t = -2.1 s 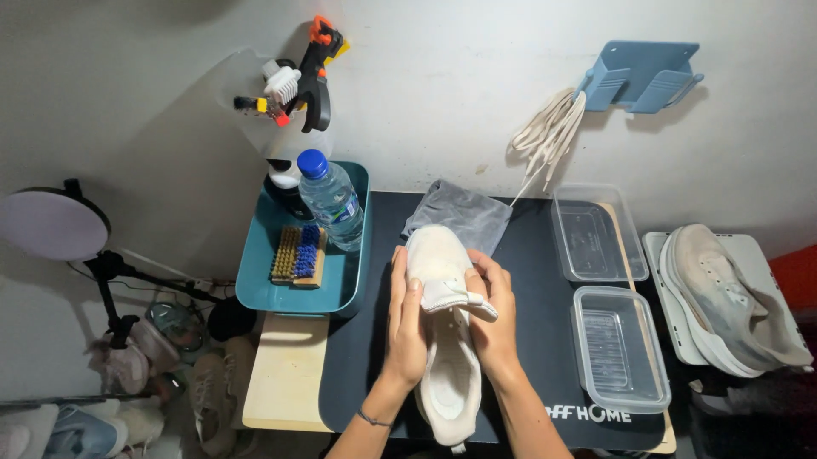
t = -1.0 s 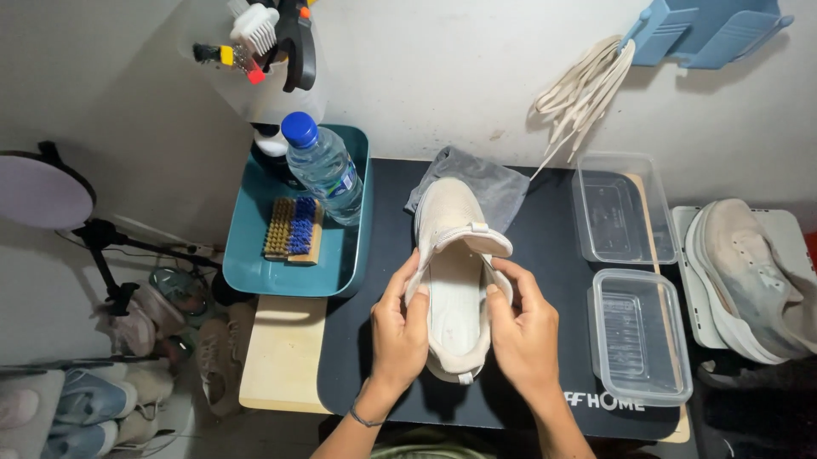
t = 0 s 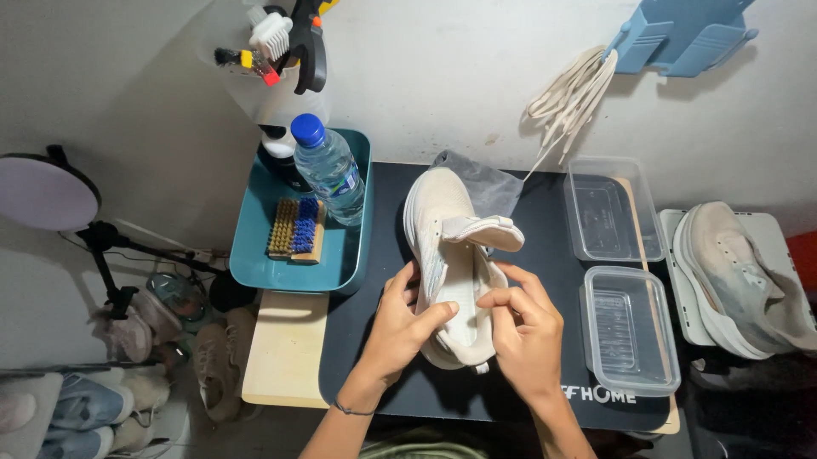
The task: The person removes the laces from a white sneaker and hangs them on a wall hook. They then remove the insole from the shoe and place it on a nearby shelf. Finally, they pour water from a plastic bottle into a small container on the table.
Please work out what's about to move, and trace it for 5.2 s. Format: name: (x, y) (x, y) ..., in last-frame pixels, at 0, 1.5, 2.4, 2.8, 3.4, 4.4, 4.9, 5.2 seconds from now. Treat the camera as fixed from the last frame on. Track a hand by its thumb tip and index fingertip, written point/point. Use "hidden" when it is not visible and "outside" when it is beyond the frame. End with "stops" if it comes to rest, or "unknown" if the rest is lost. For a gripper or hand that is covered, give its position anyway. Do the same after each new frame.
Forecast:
white unlaced sneaker: (447, 265) (457, 245) (448, 239) (447, 258) (443, 306) stops
white insole with blue underside: (460, 296) (480, 281) (521, 331) (551, 282) (487, 191) (478, 205) (476, 194) (476, 205)
left hand: (452, 303)/(414, 261) (466, 293)/(428, 242) (446, 273)/(426, 242) (429, 268)/(413, 241) (410, 315)/(408, 279) (419, 168)/(427, 175) (399, 156)/(427, 152) (416, 147)/(420, 148)
right hand: (502, 303)/(479, 309) (486, 270)/(476, 280) (555, 334)/(577, 349) (603, 328)/(613, 347) (529, 224)/(537, 219) (520, 236)/(528, 232) (512, 247)/(514, 232) (533, 240)/(530, 225)

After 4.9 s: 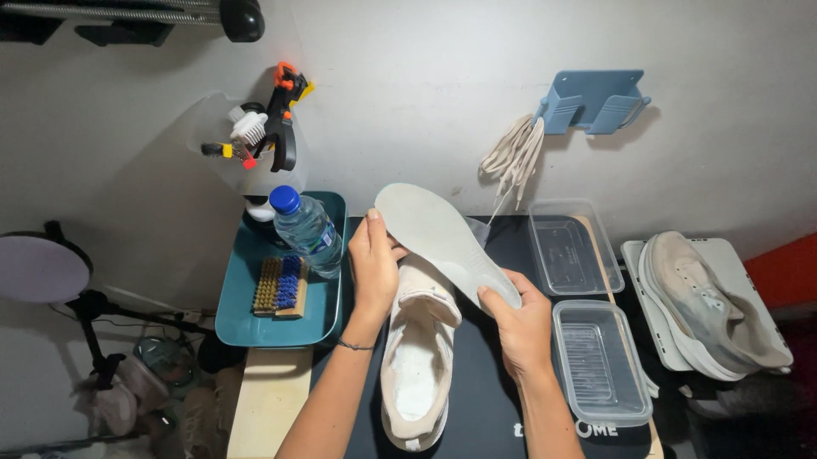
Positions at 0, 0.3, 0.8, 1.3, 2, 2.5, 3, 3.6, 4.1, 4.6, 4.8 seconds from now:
white insole with blue underside: (444, 242) (443, 253) (450, 225) (454, 229) (454, 241) (591, 255) (737, 252) (728, 273) stops
left hand: (372, 214)/(399, 208) (385, 206)/(393, 204) (393, 201)/(394, 196) (406, 218)/(398, 214) (432, 230)/(434, 215) (608, 325)/(592, 217) (646, 341)/(656, 301) (639, 341)/(652, 302) (631, 317)/(636, 292) (430, 259)/(443, 243) (385, 283)/(402, 261)
right hand: (481, 288)/(484, 274) (501, 280)/(495, 267) (491, 266)/(506, 254) (501, 246)/(509, 245) (477, 266)/(477, 254) (645, 281)/(649, 283) (735, 280)/(759, 275) (736, 295)/(750, 291) (714, 269)/(714, 283) (491, 333)/(491, 295) (423, 360)/(440, 298)

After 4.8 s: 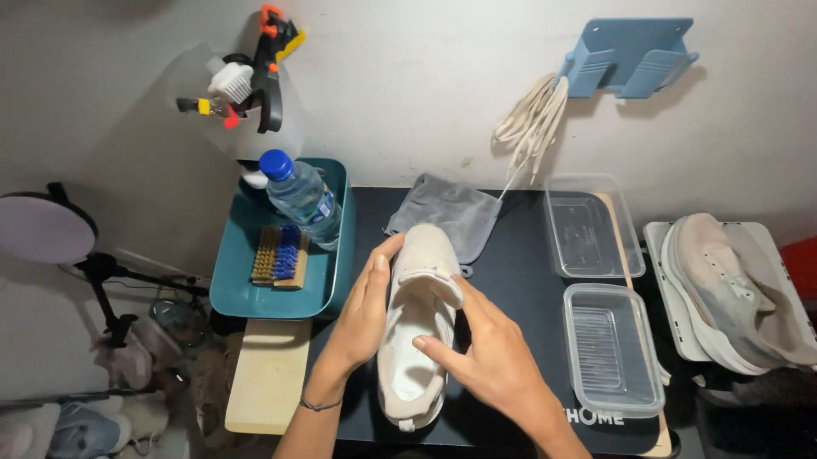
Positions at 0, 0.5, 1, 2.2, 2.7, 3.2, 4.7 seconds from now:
white unlaced sneaker: (419, 325) (425, 319) (444, 297) (419, 317) (429, 335) (428, 330) (426, 337)
left hand: (381, 259)/(402, 235) (403, 320)/(372, 261) (396, 264)/(398, 227) (379, 264)/(416, 252) (399, 273)/(406, 242) (419, 245)/(421, 267) (425, 282)/(423, 278)
right hand: (420, 341)/(440, 276) (461, 327)/(435, 285) (446, 282)/(437, 267) (471, 307)/(477, 289) (447, 233)/(461, 238) (471, 227)/(448, 227) (492, 255)/(473, 241)

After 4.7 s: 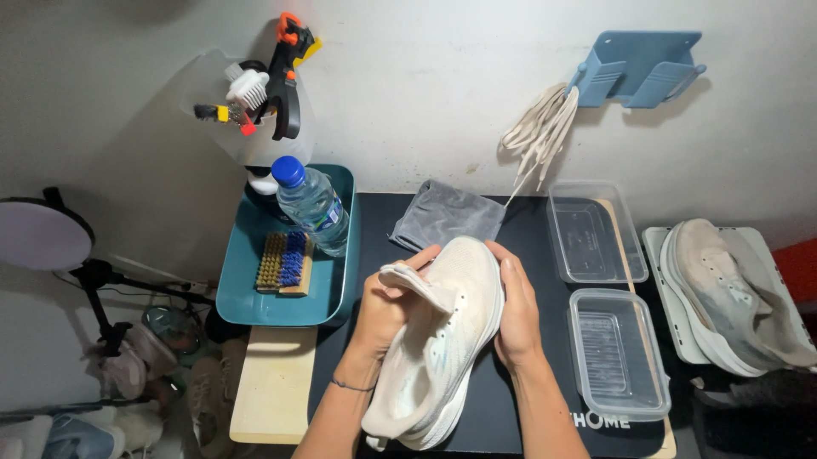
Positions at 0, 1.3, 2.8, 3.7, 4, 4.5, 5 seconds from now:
white unlaced sneaker: (438, 342) (456, 309) (459, 295) (453, 293) (452, 300) stops
left hand: (438, 287)/(436, 282) (466, 327)/(445, 260) (416, 314)/(432, 267) (423, 342)/(421, 267) (411, 354)/(417, 275) (416, 360)/(418, 274) (434, 357)/(420, 277)
right hand: (506, 260)/(485, 246) (493, 266)/(497, 235) (499, 241)/(504, 220) (492, 236)/(499, 217) (508, 241)/(497, 212) (517, 242)/(508, 215) (504, 245)/(512, 216)

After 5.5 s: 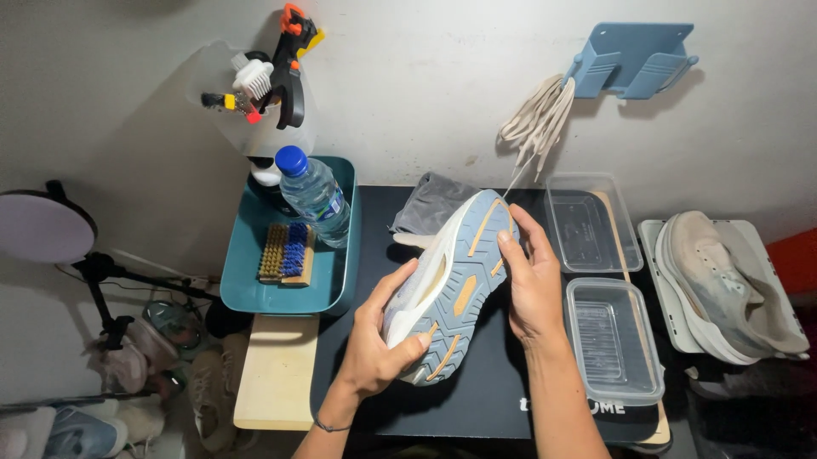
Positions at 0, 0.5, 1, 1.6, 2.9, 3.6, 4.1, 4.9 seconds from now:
white unlaced sneaker: (452, 288) (466, 278) (453, 275) (458, 280) (452, 277) stops
clear plastic water bottle: (315, 199) (315, 199) (315, 199) (315, 199) (295, 200) (284, 209) (389, 277) (560, 346)
blue bottle cap: (291, 159) (291, 159) (291, 159) (291, 159) (279, 158) (291, 177) (403, 179) (601, 269)
left hand: (424, 340)/(415, 263) (450, 325)/(416, 286) (420, 319)/(369, 264) (419, 308)/(354, 248) (298, 205)/(263, 172) (292, 219)/(253, 184) (354, 240)/(360, 181) (606, 279)/(611, 270)
right hand: (501, 234)/(510, 208) (538, 236)/(502, 219) (536, 268)/(540, 225) (511, 285)/(556, 254) (302, 218)/(320, 162) (282, 222)/(303, 163) (374, 286)/(398, 204) (533, 333)/(555, 258)

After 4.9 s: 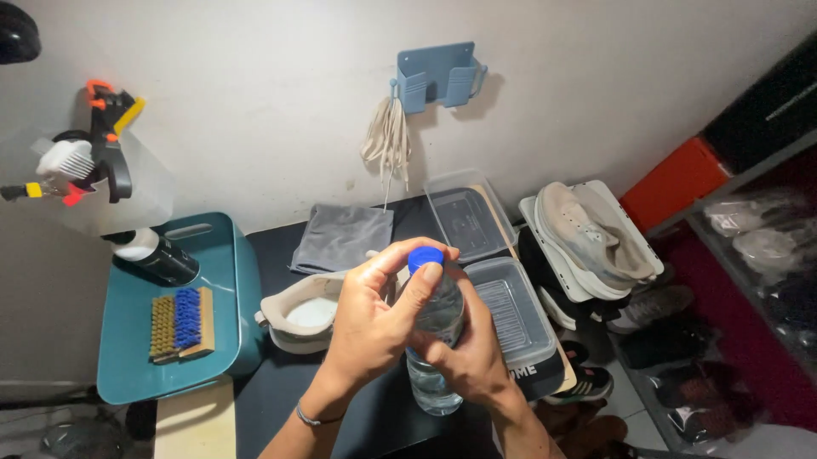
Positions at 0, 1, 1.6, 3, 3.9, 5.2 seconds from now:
clear plastic water bottle: (434, 334) (517, 281) (539, 270) (528, 272) (534, 285) (535, 289)
blue bottle cap: (425, 260) (404, 230) (482, 272) (476, 269) (469, 293) (468, 302)
left hand: (437, 266)/(450, 257) (416, 217)/(417, 219) (489, 282)/(475, 258) (483, 272)/(465, 262) (481, 299)/(465, 284) (481, 311)/(465, 289)
right hand: (406, 330)/(419, 258) (483, 273)/(527, 224) (503, 254)/(529, 224) (495, 249)/(531, 227) (494, 255)/(531, 233) (496, 260)/(538, 236)

